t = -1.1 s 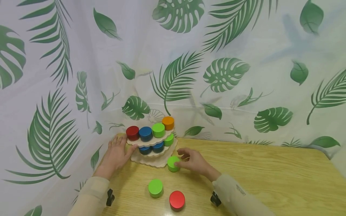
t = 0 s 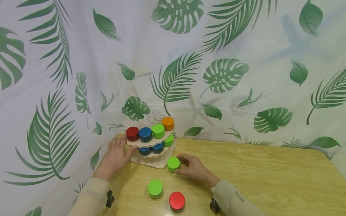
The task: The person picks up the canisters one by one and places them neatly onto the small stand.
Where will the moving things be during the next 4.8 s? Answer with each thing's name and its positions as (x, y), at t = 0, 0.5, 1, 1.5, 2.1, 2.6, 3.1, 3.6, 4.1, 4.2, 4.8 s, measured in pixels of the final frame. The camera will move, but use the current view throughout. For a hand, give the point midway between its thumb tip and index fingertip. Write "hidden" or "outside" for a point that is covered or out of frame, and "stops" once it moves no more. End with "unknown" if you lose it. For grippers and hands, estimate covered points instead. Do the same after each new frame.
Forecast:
green round canister: (174, 164) (173, 165) (173, 164) (164, 164) (158, 164) (155, 163) (152, 163) stops
right hand: (180, 160) (179, 160) (179, 160) (171, 160) (166, 159) (165, 158) (164, 158) (163, 159) (164, 159) (165, 159) (176, 164)

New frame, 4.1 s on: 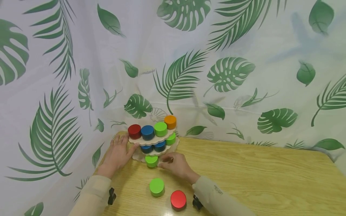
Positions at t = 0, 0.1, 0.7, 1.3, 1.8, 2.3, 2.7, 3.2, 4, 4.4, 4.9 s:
red round canister: (178, 200) (178, 200) (178, 200) (178, 200) (178, 200) (178, 200) (178, 200) (178, 201) (177, 195) (175, 186) (171, 174)
right hand: (166, 157) (167, 157) (178, 163) (184, 175) (185, 185) (184, 187) (183, 189) (184, 191) (183, 187) (181, 179) (176, 169)

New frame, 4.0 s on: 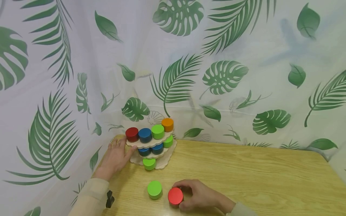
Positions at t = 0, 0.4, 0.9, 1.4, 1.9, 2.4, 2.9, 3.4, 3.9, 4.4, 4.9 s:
red round canister: (175, 197) (173, 188) (168, 177) (165, 169) (165, 164) (164, 161) (162, 160) stops
right hand: (181, 189) (178, 181) (174, 171) (171, 164) (171, 159) (169, 156) stops

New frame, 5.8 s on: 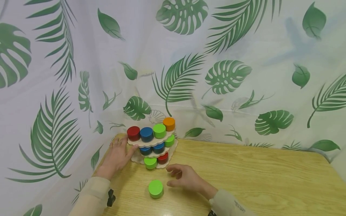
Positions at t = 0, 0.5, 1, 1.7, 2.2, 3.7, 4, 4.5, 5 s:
green round canister: (156, 189) (156, 189) (156, 189) (156, 189) (160, 184) (174, 162) (174, 159) (175, 155) (174, 153)
right hand: (172, 170) (168, 177) (163, 179) (162, 181) (166, 177) (179, 157) (180, 154) (180, 150) (179, 148)

